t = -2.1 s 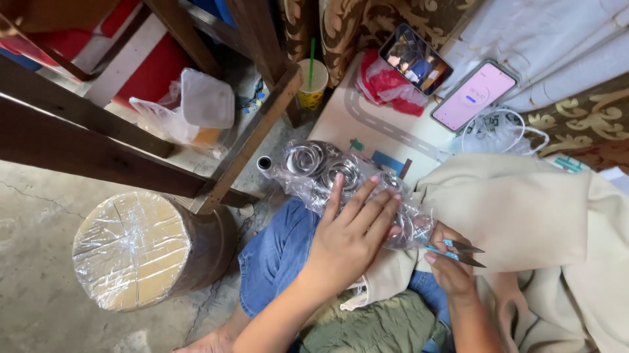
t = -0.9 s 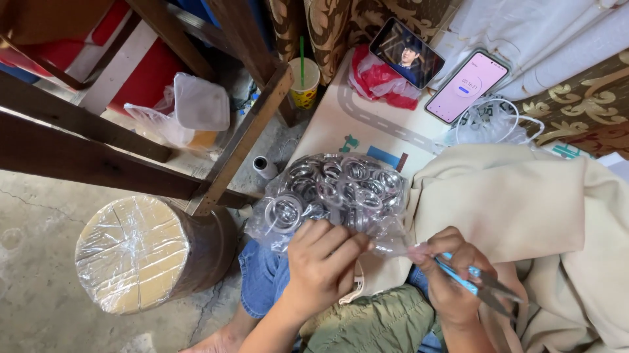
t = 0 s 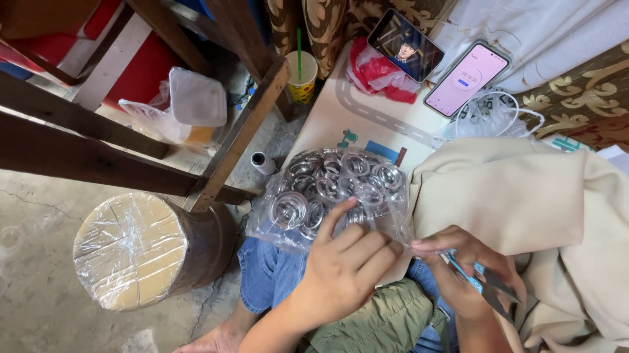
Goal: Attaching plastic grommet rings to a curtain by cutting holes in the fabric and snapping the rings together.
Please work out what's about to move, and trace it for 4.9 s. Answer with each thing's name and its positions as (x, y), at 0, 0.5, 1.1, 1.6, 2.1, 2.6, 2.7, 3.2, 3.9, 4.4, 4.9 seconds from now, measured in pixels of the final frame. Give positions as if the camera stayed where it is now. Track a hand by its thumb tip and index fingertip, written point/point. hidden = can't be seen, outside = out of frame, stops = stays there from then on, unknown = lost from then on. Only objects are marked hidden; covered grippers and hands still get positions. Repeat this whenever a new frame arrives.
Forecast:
clear plastic bag of grommet rings: (334, 193) (345, 186) (341, 192) stops
blue-handled thread snips: (479, 280) (501, 280) (495, 288) (502, 254) (471, 246) (457, 245) (461, 247) (445, 250) (458, 245) (431, 252) (424, 261)
left hand: (393, 252)/(396, 247) (398, 255)/(393, 250) (409, 261)/(419, 245) (435, 275)/(437, 252) (416, 249)/(422, 239) (415, 259)/(425, 241) (417, 261)/(426, 244) (415, 267)/(424, 250) (393, 246)/(401, 242) (414, 271)/(416, 258) (411, 270)/(414, 258)
right hand: (419, 251)/(457, 280) (434, 248)/(476, 270) (432, 260)/(475, 286) (460, 242)/(493, 257) (457, 266)/(462, 232) (443, 256)/(452, 228) (445, 264)/(458, 237) (433, 260)/(442, 238) (442, 262)/(452, 235) (424, 260)/(425, 230) (421, 270)/(414, 237)

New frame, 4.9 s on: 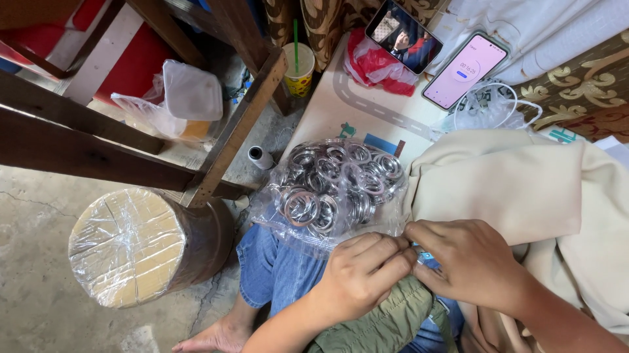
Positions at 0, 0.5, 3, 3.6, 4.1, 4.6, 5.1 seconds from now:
blue-handled thread snips: (423, 255) (429, 254) hidden (381, 273) (390, 297) (370, 317) (376, 291)
left hand: (409, 265)/(413, 252) (415, 268)/(418, 258) (366, 241)/(360, 237) (370, 236)/(361, 236) (364, 245)/(361, 237) (347, 222)/(346, 211) (348, 222)/(357, 204)
right hand: (419, 264)/(412, 232) (421, 270)/(421, 242) outside (392, 264)/(381, 237) (383, 278)/(371, 260) (360, 295)/(358, 284) (368, 286)/(363, 258)

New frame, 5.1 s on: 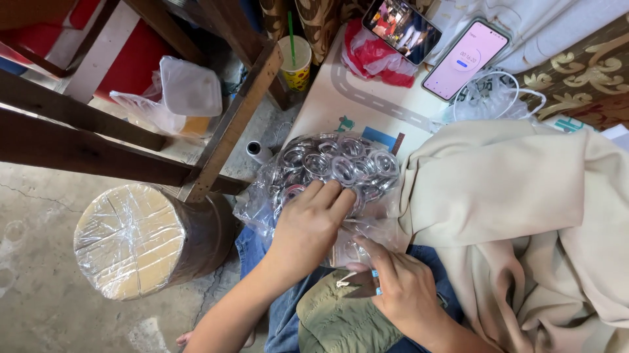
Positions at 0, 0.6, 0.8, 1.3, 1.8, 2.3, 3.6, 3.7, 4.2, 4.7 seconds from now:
clear plastic bag of grommet rings: (326, 180) (334, 180) (321, 156) (315, 121) (303, 124) (296, 142) stops
blue-handled thread snips: (369, 283) (361, 278) (359, 200) (354, 150) (324, 142) (308, 145) (479, 208) (479, 210) (477, 224) (467, 235)
beige curtain: (513, 208) (513, 208) (513, 208) (513, 208) (513, 208) (513, 208) (513, 208) (513, 208) (513, 208) (480, 204)
silver grommet ring: hidden hidden hidden hidden hidden hidden (467, 187) (464, 189) (465, 202) (457, 213)
left hand: (340, 214)/(348, 196) (335, 155)/(334, 157) (306, 123)/(317, 136) (335, 157)/(331, 123) (322, 165)/(306, 110) (325, 247)/(326, 243) (111, 305)/(115, 299) (72, 312)/(81, 296) (234, 257)/(226, 253) (358, 261)/(357, 263)
right hand: (361, 278)/(355, 251) (364, 269)/(351, 260) (352, 196)/(347, 187) (342, 155)/(356, 116) (325, 141)/(313, 125) (306, 152)/(300, 131) (484, 194)/(480, 189) (485, 195)/(480, 192) (466, 211)/(467, 203) (443, 223)/(448, 219)

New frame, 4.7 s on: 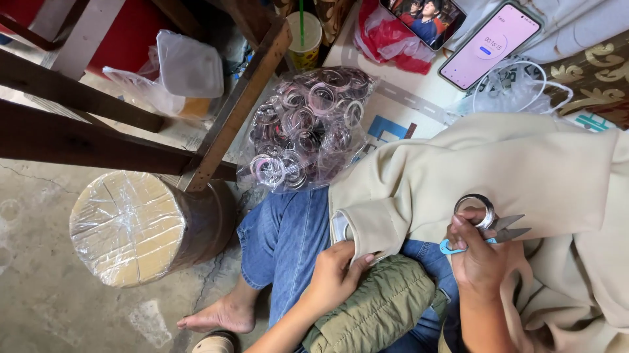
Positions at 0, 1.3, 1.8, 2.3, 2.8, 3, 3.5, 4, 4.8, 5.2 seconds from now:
blue-handled thread snips: (484, 235) (413, 267) (398, 276) (415, 246) (413, 244) (409, 243) (404, 239) (385, 238) (387, 265) (384, 290)
silver grommet ring: (474, 212) (384, 237) (366, 243) (371, 243) (369, 252) (365, 251) (370, 230) (357, 218) (362, 218) (360, 233)
left hand: (368, 258)/(366, 260) (333, 240)/(337, 229) (347, 247)/(358, 241) (360, 249)/(365, 245) (374, 251)/(375, 246) (372, 245)/(375, 245) (376, 235)/(374, 228) (357, 219)/(355, 215) (357, 228)/(355, 221) (349, 217)/(355, 219)
right hand: (458, 222)/(465, 218) (393, 253)/(383, 243) (365, 264)/(363, 255) (387, 253)/(390, 244) (383, 258)/(401, 255) (379, 255)/(397, 254) (379, 229)/(392, 229) (350, 221)/(374, 241) (374, 253)/(364, 237) (365, 265)/(356, 261)

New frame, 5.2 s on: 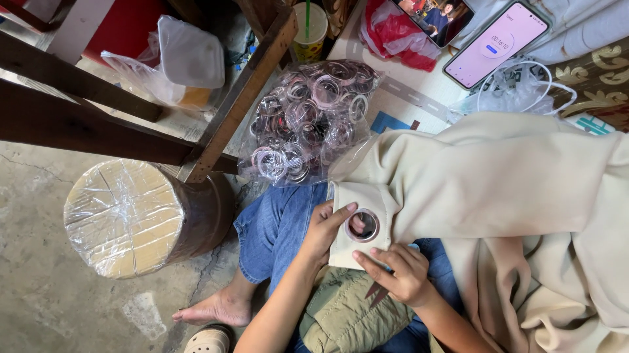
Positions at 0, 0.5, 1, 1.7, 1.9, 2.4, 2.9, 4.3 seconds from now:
blue-handled thread snips: (384, 281) (417, 298) (448, 312) (417, 319) (410, 304) (408, 299) (444, 270) (392, 241)
beige curtain: (502, 208) (504, 206) (509, 209) (508, 209) (508, 210) (510, 192) (512, 199) (512, 199)
silver grommet ring: (362, 225) (378, 235) (396, 255) (379, 251) (365, 269) (377, 253) (363, 208) (363, 208)
left hand: (351, 208)/(356, 211) (369, 215)/(370, 218) (377, 162)/(380, 171) (366, 141)/(371, 148) (368, 148)/(375, 160) (325, 155)/(336, 134) (366, 230)/(345, 211) (403, 250)/(402, 224)
right hand: (366, 256)/(358, 253) (391, 267)/(388, 271) (407, 301)/(404, 304) (385, 297)/(386, 301) (366, 317)/(369, 319) (396, 293)/(386, 281) (402, 262)/(407, 257) (430, 223)/(448, 227)

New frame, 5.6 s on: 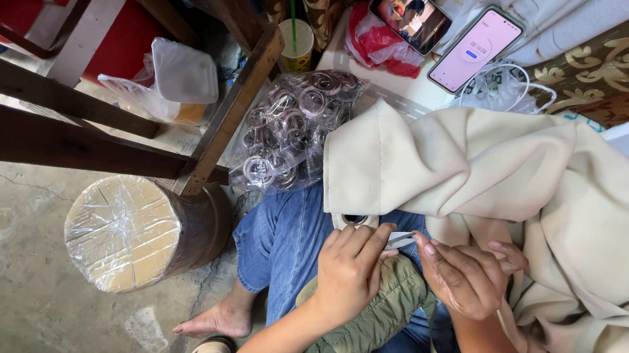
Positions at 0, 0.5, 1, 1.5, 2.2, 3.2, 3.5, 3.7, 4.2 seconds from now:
blue-handled thread snips: (391, 241) (391, 241) (387, 243) (389, 246) (354, 234) (347, 254) (380, 253) (400, 252) (368, 272)
silver grommet ring: (354, 218) (354, 218) (354, 218) (354, 218) (354, 218) (354, 218) (354, 218) (354, 218) (362, 241)
left hand: (392, 248)/(391, 223) (389, 250)/(391, 224) (382, 252)/(386, 229) (386, 254)/(394, 233) (350, 235)/(376, 226) (340, 256)/(366, 247) (366, 266)/(388, 251) (347, 244)/(332, 214) (328, 186)/(330, 175)
right hand: (425, 233)/(429, 253) (426, 232)/(425, 250) (421, 236)/(420, 252) (421, 239)/(419, 256) (420, 233)/(427, 231) (349, 277)/(357, 256) (352, 274)/(346, 251) (373, 246)/(388, 254) (356, 263)/(364, 260)

